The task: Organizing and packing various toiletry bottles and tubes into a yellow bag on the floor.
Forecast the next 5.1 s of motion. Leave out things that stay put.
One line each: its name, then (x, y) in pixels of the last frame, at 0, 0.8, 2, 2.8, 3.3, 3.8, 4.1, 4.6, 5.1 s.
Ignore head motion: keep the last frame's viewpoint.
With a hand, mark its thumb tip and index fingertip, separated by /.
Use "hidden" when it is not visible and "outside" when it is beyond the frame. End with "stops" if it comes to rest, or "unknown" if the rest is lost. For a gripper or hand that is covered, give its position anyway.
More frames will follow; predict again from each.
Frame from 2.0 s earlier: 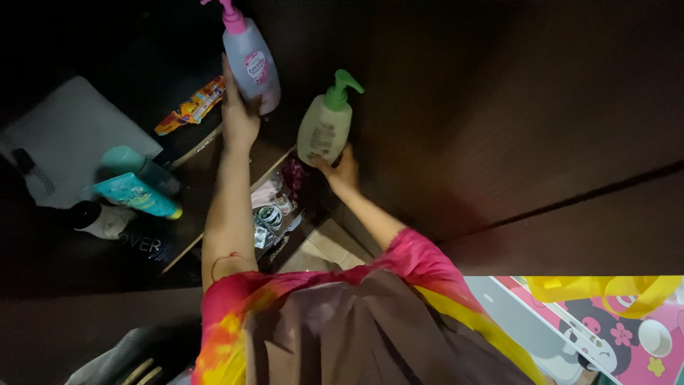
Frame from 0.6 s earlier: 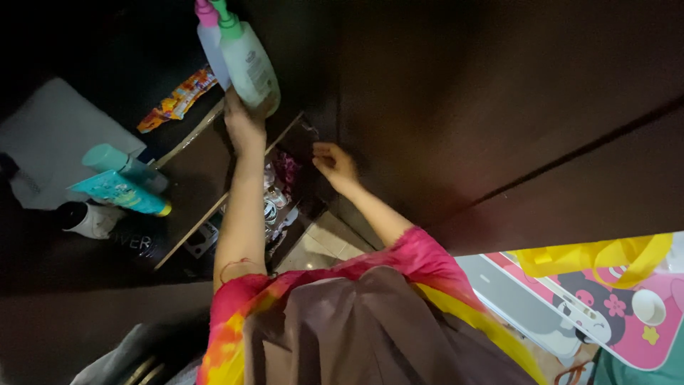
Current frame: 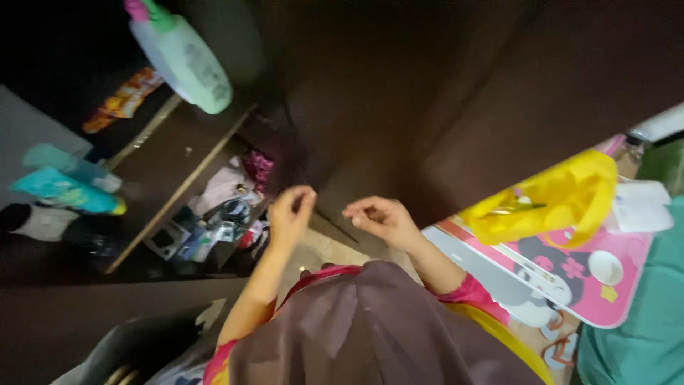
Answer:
slim dark green bottle: hidden hidden (431, 237) (314, 216) (168, 113) (187, 72) (200, 62) (213, 60) (150, 105)
small dark glass bottle: hidden hidden hidden (383, 231) (322, 212) (253, 128) (221, 89) (236, 85) (222, 79)
yellow tote bag: (543, 203) (466, 168) (495, 194) stops
left hand: (309, 193)/(307, 189) (411, 244)/(410, 233) (419, 248)/(414, 207) (335, 237)/(319, 216) (204, 126)/(169, 119) (217, 95)/(177, 85) (217, 107)/(206, 99) (230, 109)/(220, 93) (227, 120)/(214, 104)
right hand: (357, 221)/(352, 210) (459, 193)/(457, 187) (440, 234)/(448, 214) (376, 246)/(375, 203) (315, 215)/(312, 203) (262, 153)/(260, 147) (232, 117)/(223, 103) (237, 111)/(241, 85) (256, 127)/(258, 105)

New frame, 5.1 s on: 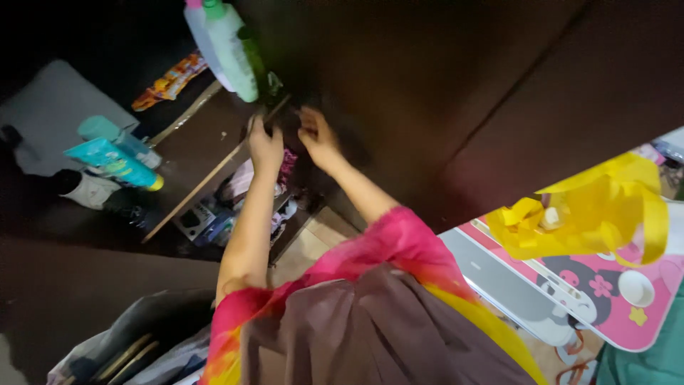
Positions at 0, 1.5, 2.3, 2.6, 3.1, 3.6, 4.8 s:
white roll-on bottle with blue label: hidden (461, 194) hidden hidden (436, 230) (442, 253) (408, 197)
small white cream jar: (552, 216) hidden hidden hidden hidden hidden (457, 191)
yellow tote bag: (579, 212) (465, 171) (473, 183) (483, 186) (491, 183) (484, 204) (477, 190)
left hand: (276, 123)/(265, 108) (403, 189)/(408, 153) (407, 210)/(420, 167) (397, 219)/(410, 182) (427, 244)/(422, 227) (431, 266)/(436, 247) (425, 213)/(421, 191)
right hand: (301, 131)/(304, 110) (479, 178)/(474, 155) (456, 142)/(446, 137) (459, 185)/(469, 175) (462, 205)/(458, 206) (471, 249)/(473, 247) (452, 194)/(455, 184)

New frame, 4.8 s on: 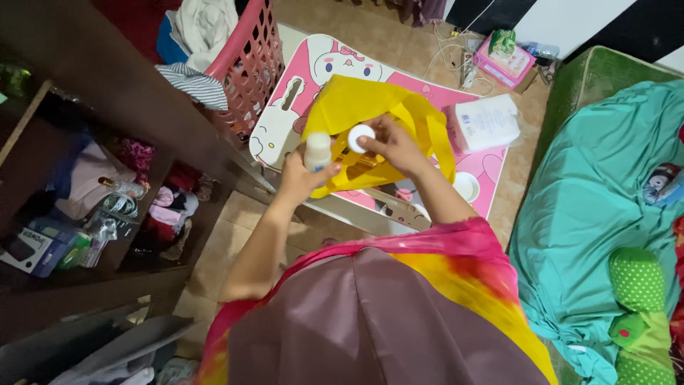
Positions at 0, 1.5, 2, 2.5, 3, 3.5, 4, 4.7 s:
white roll-on bottle with blue label: (317, 153) (301, 181) (284, 203) (225, 249) outside outside outside outside
small white cream jar: (361, 138) (311, 166) (299, 186) (247, 232) (207, 213) (204, 196) (211, 191) (126, 204)
small lavender jar: hidden (379, 132) (353, 188) (277, 229) (241, 228) (236, 213) (241, 208) (168, 206)
left hand: (337, 167)/(329, 144) (325, 196)/(322, 175) (302, 210)/(307, 188) (255, 249)/(261, 221) (44, 139)/outside (35, 84)/outside (2, 67)/outside (174, 202)/(140, 166)
right hand: (362, 141)/(363, 129) (385, 104)/(382, 103) (340, 184)/(330, 173) (274, 241)/(257, 202) (225, 224)/(216, 186) (221, 209)/(217, 176) (225, 206)/(222, 172) (175, 202)/(147, 161)

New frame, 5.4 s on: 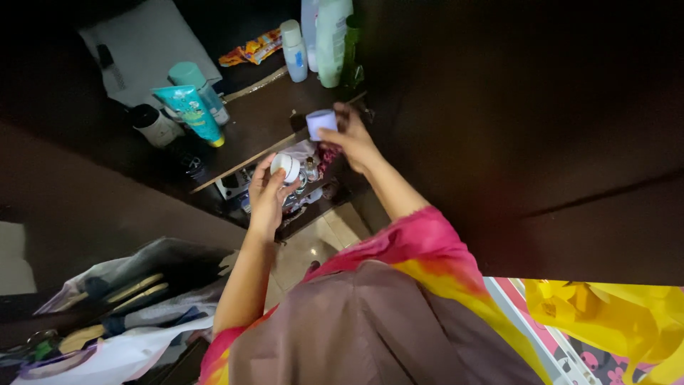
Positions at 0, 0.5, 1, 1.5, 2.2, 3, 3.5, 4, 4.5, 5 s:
small white cream jar: (284, 168) (280, 166) (277, 142) (301, 81) (311, 67) (324, 96) stops
small lavender jar: (322, 125) (305, 102) (311, 90) (314, 102) stops
small red-capped bottle: hidden hidden hidden hidden hidden hidden hidden hidden (513, 222) (480, 230)
yellow tote bag: (609, 315) (609, 315) (609, 315) (609, 315) (609, 315) (609, 315) (573, 230) (553, 225) stops
left hand: (281, 171)/(276, 156) (280, 170)/(274, 154) (276, 147)/(266, 132) (310, 92)/(292, 78) (316, 93)/(292, 81) (467, 273)/(464, 265) (500, 234)/(495, 215) (473, 236)/(491, 211) (492, 236)/(500, 206) (496, 245)/(493, 229)
right hand: (322, 131)/(330, 106) (311, 124)/(307, 103) (309, 122)/(311, 105) (340, 153)/(340, 149) (391, 189)/(389, 184) (509, 268)/(508, 264) (546, 253)/(548, 246) (495, 208)/(496, 188) (515, 236)/(510, 217) (495, 256)/(503, 234)

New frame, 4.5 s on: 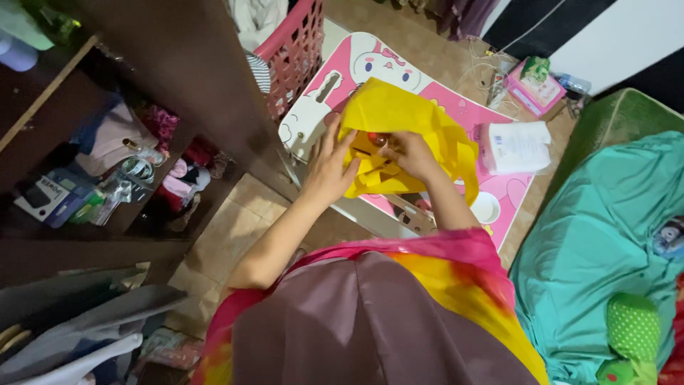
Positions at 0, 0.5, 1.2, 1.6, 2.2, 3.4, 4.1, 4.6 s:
small red-capped bottle: (378, 140) (341, 162) (317, 179) (350, 163) (314, 156) (359, 182) (369, 184) (348, 171)
small round black jar: hidden hidden hidden (393, 142) (339, 154) (364, 200) hidden hidden
yellow tote bag: (406, 139) (406, 139) (406, 139) (406, 139) (406, 139) (401, 149) (395, 146) (387, 138)
left hand: (355, 164)/(353, 130) (357, 174)/(351, 157) (338, 187)/(332, 182) (374, 167)/(370, 154) (340, 156)/(335, 140) (367, 196)/(372, 177) (361, 199)/(376, 172) (348, 186)/(336, 149)
right hand: (383, 154)/(375, 136) (362, 183)/(365, 159) (398, 154)/(400, 133) (401, 139)/(405, 117) (398, 150)/(399, 138) (382, 152)/(370, 135) (372, 163)/(362, 142) (376, 152)/(371, 147)

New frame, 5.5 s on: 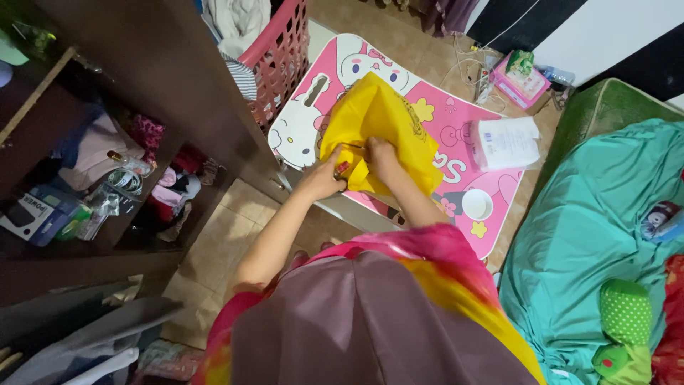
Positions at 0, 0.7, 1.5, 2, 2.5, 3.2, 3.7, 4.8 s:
small red-capped bottle: (341, 170) (183, 235) outside outside outside outside stops
small round black jar: hidden (242, 211) (93, 174) (95, 174) (114, 171) (40, 165) outside outside
thin dark cosmetic pencil: (355, 147) (277, 214) hidden hidden hidden hidden (80, 162) outside
yellow tote bag: (376, 137) (193, 298) stops
left hand: (342, 189)/(334, 146) (238, 221)/(230, 200) (1, 164)/outside outside outside (36, 194)/(7, 170) outside outside
right hand: (368, 153)/(368, 148) (295, 203)/(289, 200) (79, 193)/(84, 164) (84, 192)/(89, 162) (105, 188)/(106, 160) (48, 173)/(45, 159) (70, 176)/(59, 156) (25, 114)/outside

